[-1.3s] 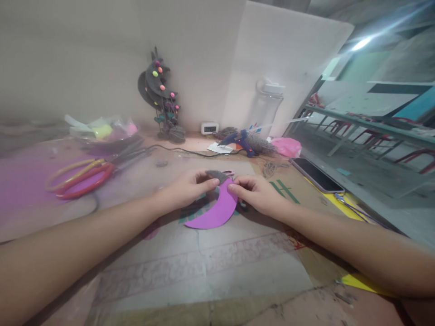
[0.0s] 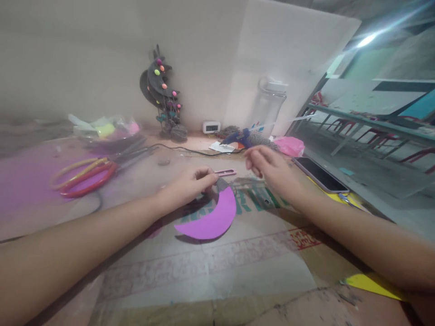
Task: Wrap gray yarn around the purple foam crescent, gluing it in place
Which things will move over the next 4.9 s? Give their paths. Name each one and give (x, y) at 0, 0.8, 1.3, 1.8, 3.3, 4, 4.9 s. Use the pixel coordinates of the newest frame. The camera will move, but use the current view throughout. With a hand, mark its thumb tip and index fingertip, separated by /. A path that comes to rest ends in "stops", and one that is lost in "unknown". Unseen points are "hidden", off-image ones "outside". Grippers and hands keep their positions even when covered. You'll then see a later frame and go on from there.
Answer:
small thread snips: (226, 172) (238, 173) (247, 174) (235, 190) (233, 192) (235, 192) (237, 189)
right hand: (247, 157)/(243, 162) (228, 164)/(219, 157) (245, 181)/(234, 165) (241, 192)/(229, 185) (239, 193)/(231, 187) (241, 193)/(231, 188) (243, 191)/(233, 186)

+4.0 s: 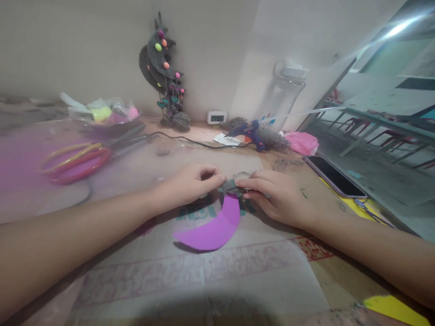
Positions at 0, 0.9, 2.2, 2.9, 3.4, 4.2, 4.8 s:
small thread snips: (240, 190) (243, 187) (243, 184) (248, 232) (245, 227) (246, 185) (242, 188)
left hand: (227, 178)/(219, 192) (228, 178)/(219, 191) (227, 175)/(228, 181) (225, 191)/(227, 188) (229, 185)/(226, 186) (228, 182)/(224, 186) (230, 183)/(223, 191)
right hand: (246, 191)/(236, 185) (249, 190)/(238, 183) (245, 187)/(238, 177) (248, 246)/(241, 223) (245, 243)/(238, 219) (251, 190)/(243, 179) (244, 191)/(236, 181)

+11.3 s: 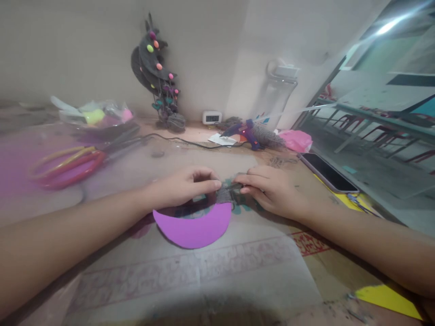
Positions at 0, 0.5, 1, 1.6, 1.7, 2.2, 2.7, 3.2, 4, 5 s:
purple foam crescent with gray yarn wrap: (205, 230) (208, 234) (210, 236) (209, 234) (210, 233) (217, 233) (217, 234) (219, 235) (228, 221) (225, 227)
small thread snips: (240, 186) (237, 189) (236, 190) (240, 186) (242, 188) (240, 188) (235, 192) (234, 193) (251, 188) (246, 196)
left hand: (225, 185)/(219, 194) (225, 184)/(217, 199) (224, 184)/(216, 198) (224, 182)/(216, 197) (224, 181)/(215, 196) (220, 177)/(209, 192) (220, 178)/(209, 193) (220, 179)/(210, 194) (222, 174)/(213, 190) (226, 186)/(221, 194)
right hand: (242, 188)/(234, 183) (240, 193)/(232, 184) (239, 193)/(232, 186) (243, 190)/(238, 184) (241, 194)/(239, 185) (241, 193)/(236, 185) (236, 198)/(233, 189) (234, 198)/(233, 191) (237, 194)/(235, 193) (235, 198)/(238, 202)

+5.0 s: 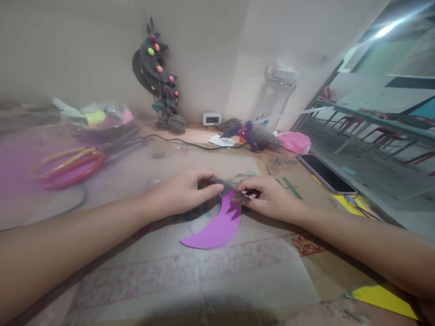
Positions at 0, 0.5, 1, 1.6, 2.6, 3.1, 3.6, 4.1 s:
purple foam crescent with gray yarn wrap: (224, 227) (223, 233) (224, 225) (217, 231) (218, 243) (217, 244) (217, 238) (215, 240)
small thread snips: (245, 197) (244, 199) (247, 195) (248, 185) (238, 192) (238, 192) (242, 188) (236, 191)
right hand: (234, 199)/(237, 203) (236, 199)/(237, 203) (236, 198)/(242, 202) (246, 191)/(238, 182) (242, 193)/(235, 186) stops

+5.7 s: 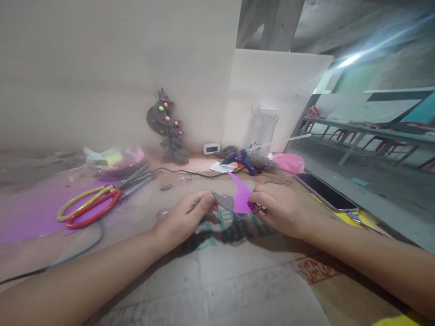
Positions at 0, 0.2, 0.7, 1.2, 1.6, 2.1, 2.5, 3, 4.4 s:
purple foam crescent with gray yarn wrap: (242, 197) (241, 195) (228, 171) (256, 196) (244, 189) (242, 195) (242, 195) (234, 191) (234, 193)
small thread snips: (256, 207) (255, 205) (232, 199) (227, 198) (178, 194) (178, 194) (178, 194) (178, 194) hidden
blue hot glue gun: (240, 159) (240, 159) (240, 159) (240, 159) (240, 159) (240, 159) (242, 158) (268, 163) (259, 211)
left hand: (213, 193)/(217, 209) (217, 195)/(212, 212) (205, 183)/(202, 197) (217, 200)/(216, 210) (213, 194)/(207, 207) (216, 195)/(211, 208) (216, 196)/(212, 209) (212, 192)/(205, 204) (212, 194)/(204, 206)
right hand: (255, 201)/(253, 208) (254, 200)/(249, 205) (243, 244)/(241, 230) (233, 202)/(230, 199) (225, 179)/(228, 183) (243, 166)/(244, 159) (238, 167)/(242, 168) (258, 176)/(256, 177) (249, 219)/(257, 220)

